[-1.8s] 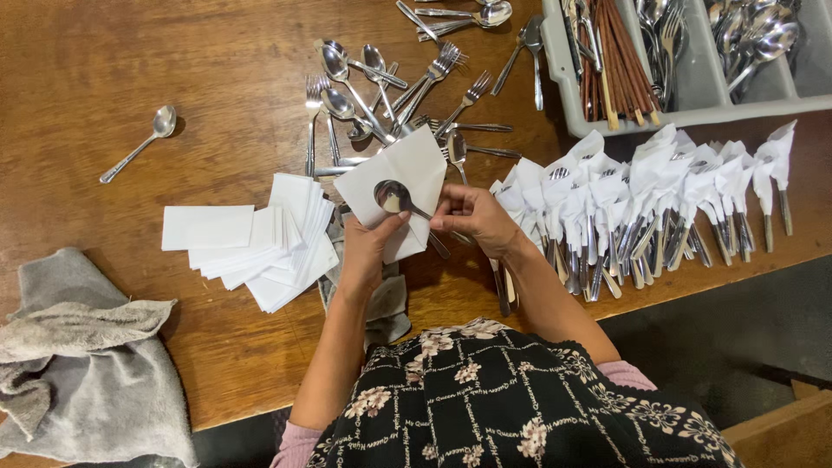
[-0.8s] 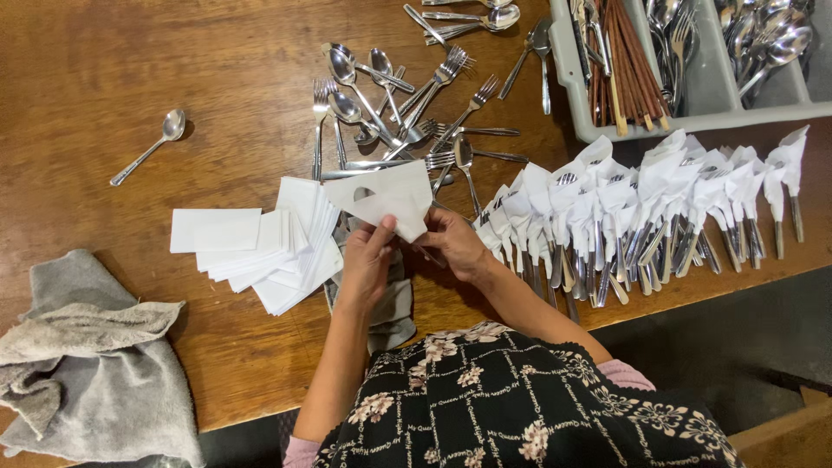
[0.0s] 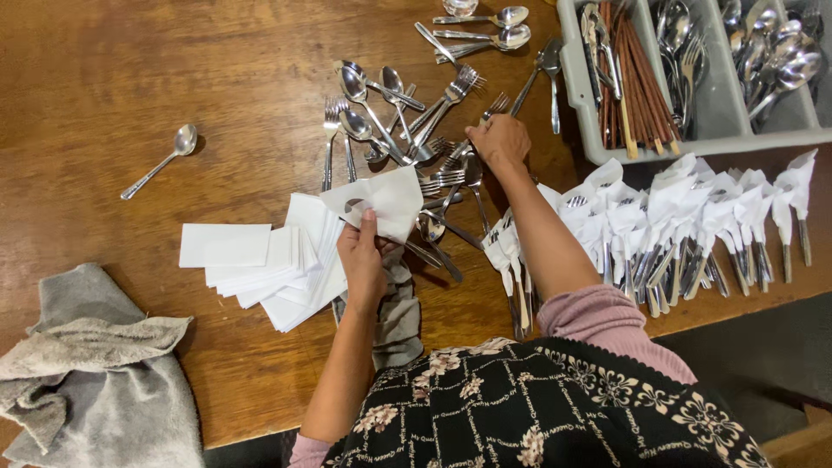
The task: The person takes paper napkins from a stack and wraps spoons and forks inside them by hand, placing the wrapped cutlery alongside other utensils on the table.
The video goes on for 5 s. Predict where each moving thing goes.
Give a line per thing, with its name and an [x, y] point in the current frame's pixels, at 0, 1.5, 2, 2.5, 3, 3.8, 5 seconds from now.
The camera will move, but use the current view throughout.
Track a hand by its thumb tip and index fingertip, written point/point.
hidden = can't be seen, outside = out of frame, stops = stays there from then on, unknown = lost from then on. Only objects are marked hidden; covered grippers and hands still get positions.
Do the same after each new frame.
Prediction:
white paper napkin: [380, 200] [400, 170] [367, 197] [367, 173] [367, 168] [409, 181] [522, 218]
metal spoon: [400, 239] [414, 224] [413, 223] [412, 222] [417, 227] [432, 233] [520, 286]
metal fork: [478, 129] [410, 206] [413, 222] [420, 224] [420, 230] [440, 235] [520, 288]
left hand: [367, 210]/[380, 210] [398, 194]/[394, 178] [376, 182]/[385, 167] [407, 199]/[415, 191] [401, 203]/[413, 203] [433, 216]/[443, 220] [262, 224]/[251, 203]
right hand: [468, 128]/[483, 134] [433, 226]/[431, 213] [418, 239]/[418, 213] [422, 230]/[426, 210] [433, 226]/[414, 217] [438, 241]/[429, 245] [524, 249]/[528, 244]

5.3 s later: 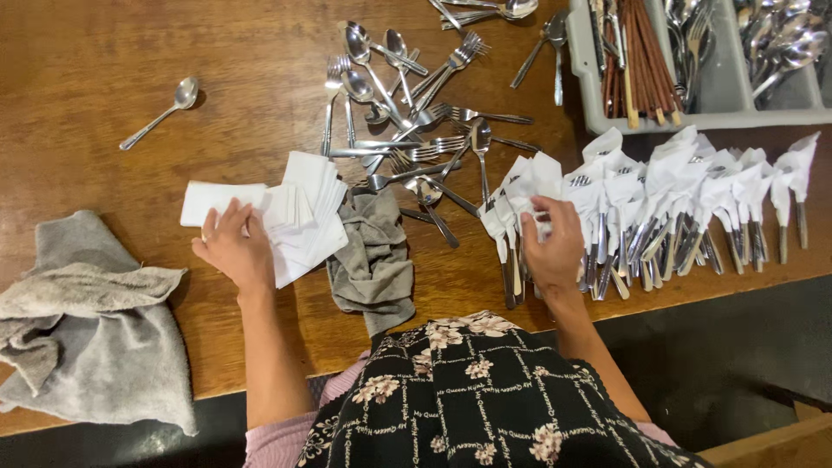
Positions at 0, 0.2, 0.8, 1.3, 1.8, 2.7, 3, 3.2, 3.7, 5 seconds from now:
white paper napkin: [221, 203] [248, 174] [413, 162] [422, 206] [417, 182] [415, 179] [418, 172] [425, 225] [419, 227] [408, 171]
left hand: [255, 214]/[252, 206] [267, 189]/[259, 181] [384, 176]/[401, 160] [396, 198]/[378, 152] [360, 167]/[353, 141] [415, 199]/[403, 172] [384, 184]/[393, 179] [376, 187]/[383, 180] [362, 196]/[380, 182] [385, 208]/[397, 188]
right hand: [525, 214]/[535, 200] [495, 199]/[500, 185] [432, 180]/[427, 166] [425, 183]/[443, 186] [422, 196]/[427, 194] [428, 193]/[432, 184] [445, 185]/[440, 177] [455, 180]/[445, 179] [450, 180]/[441, 165] [416, 207]/[415, 196]

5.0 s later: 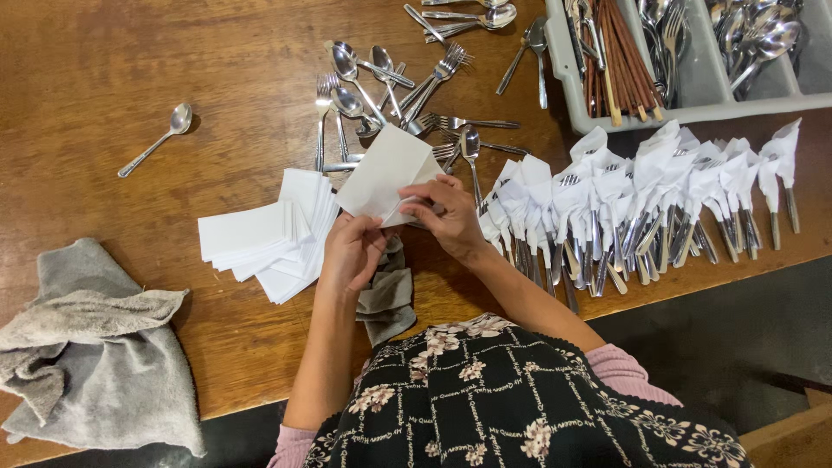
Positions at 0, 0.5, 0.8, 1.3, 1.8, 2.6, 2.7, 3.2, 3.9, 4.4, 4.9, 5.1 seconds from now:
white paper napkin: [389, 177] [405, 195] [410, 193] [339, 158] [357, 161] [399, 156] [401, 157] [391, 164] [373, 178] [381, 164] [388, 153] [386, 153]
metal spoon: [472, 161] [472, 161] [471, 158] [470, 154] [437, 158] [400, 168] [402, 169] [392, 188] [392, 213] [400, 201] [403, 211] [403, 213]
metal fork: [478, 124] [478, 124] [478, 124] [478, 124] [478, 124] [478, 124] [478, 124] [478, 124] [468, 127] [417, 163] [393, 178] [391, 180]
left hand: [374, 214]/[384, 195] [387, 222]/[390, 202] [385, 224]/[390, 209] [333, 202]/[330, 182] [355, 202]/[350, 188] [325, 210]/[369, 192] [325, 203]/[366, 197] [386, 195]/[382, 174] [362, 188]/[367, 183] [360, 171]/[380, 169] [383, 168]/[392, 161] [376, 169]/[386, 159]
right hand: [404, 211]/[402, 200] [430, 164]/[423, 140] [435, 158]/[436, 148] [466, 178]/[485, 167] [441, 169]/[434, 147] [422, 198]/[423, 191] [423, 200]/[424, 191] [415, 210]/[412, 200] [486, 150]/[489, 136] [438, 183]/[430, 168] [418, 204]/[410, 182] [424, 206]/[411, 183]

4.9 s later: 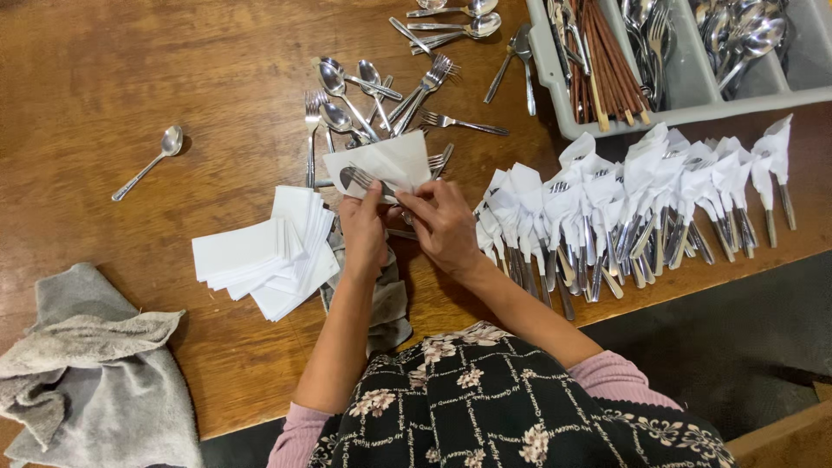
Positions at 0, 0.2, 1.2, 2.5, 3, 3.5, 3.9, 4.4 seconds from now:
white paper napkin: [381, 164] [378, 164] [363, 163] [363, 154] [407, 154] [451, 163] [536, 179] [524, 200]
metal spoon: [393, 221] [393, 222] [408, 216] [401, 209] [425, 215] [466, 223] [549, 247] [547, 277]
metal fork: [383, 189] [382, 191] [409, 211] [401, 207] [425, 213] [466, 222] [549, 247] [546, 274]
left hand: [376, 179]/[385, 172] [369, 180]/[379, 170] [398, 190]/[412, 178] [389, 182]/[402, 190] [416, 186]/[431, 190] [447, 199]/[455, 198] [345, 201]/[348, 193] [276, 240]/[266, 232]
right hand: [411, 213]/[402, 192] [417, 215]/[404, 192] [413, 209]/[406, 194] [412, 217]/[399, 228] [429, 213]/[417, 227] [463, 212]/[454, 212] [541, 216]/[547, 218] [526, 229]/[544, 223]

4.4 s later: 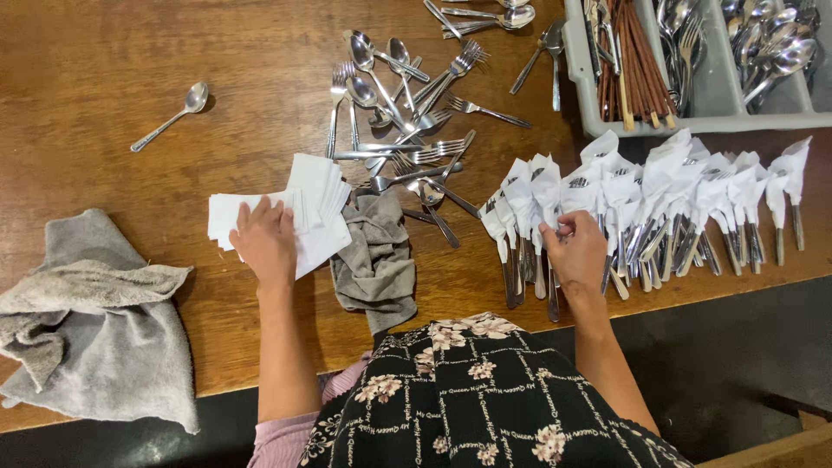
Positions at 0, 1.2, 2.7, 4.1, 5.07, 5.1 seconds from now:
white paper napkin: [247, 213] [444, 180] [364, 199] stops
napkin-wrapped cutlery set: hidden hidden [531, 218] [462, 130] [464, 160] [462, 160]
left hand: [291, 212]/[281, 204] [429, 173]/[434, 168] [519, 207]/[516, 202] [469, 142]/[476, 155] [465, 173]/[477, 176] [465, 173]/[477, 174]
right hand: [544, 226]/[562, 222] [448, 196]/[457, 175] [539, 227]/[542, 229] [484, 190]/[472, 172] [483, 209]/[470, 207] [480, 210]/[474, 200]

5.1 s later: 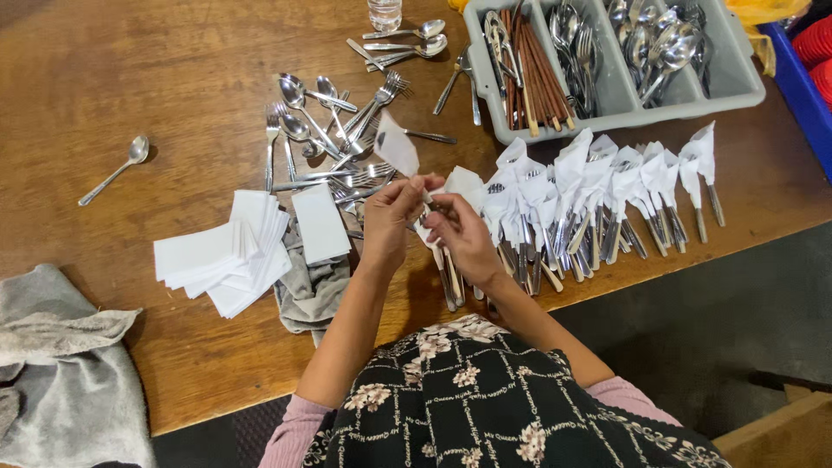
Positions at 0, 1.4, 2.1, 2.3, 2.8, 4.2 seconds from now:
white paper napkin: [320, 222] [345, 192] [396, 178] [392, 175] [386, 186] [392, 190]
napkin-wrapped cutlery set: [411, 172] [482, 204] hidden hidden hidden hidden
left hand: [417, 184]/[429, 183] [338, 196]/[348, 196] [363, 189]/[392, 181] [372, 195]/[391, 179] [371, 197]/[384, 187] [392, 243]/[392, 238]
right hand: [434, 217]/[428, 208] [472, 170]/[471, 158] [387, 196]/[390, 188] [386, 199]/[393, 189] [397, 187]/[398, 187] [438, 161]/[444, 154]

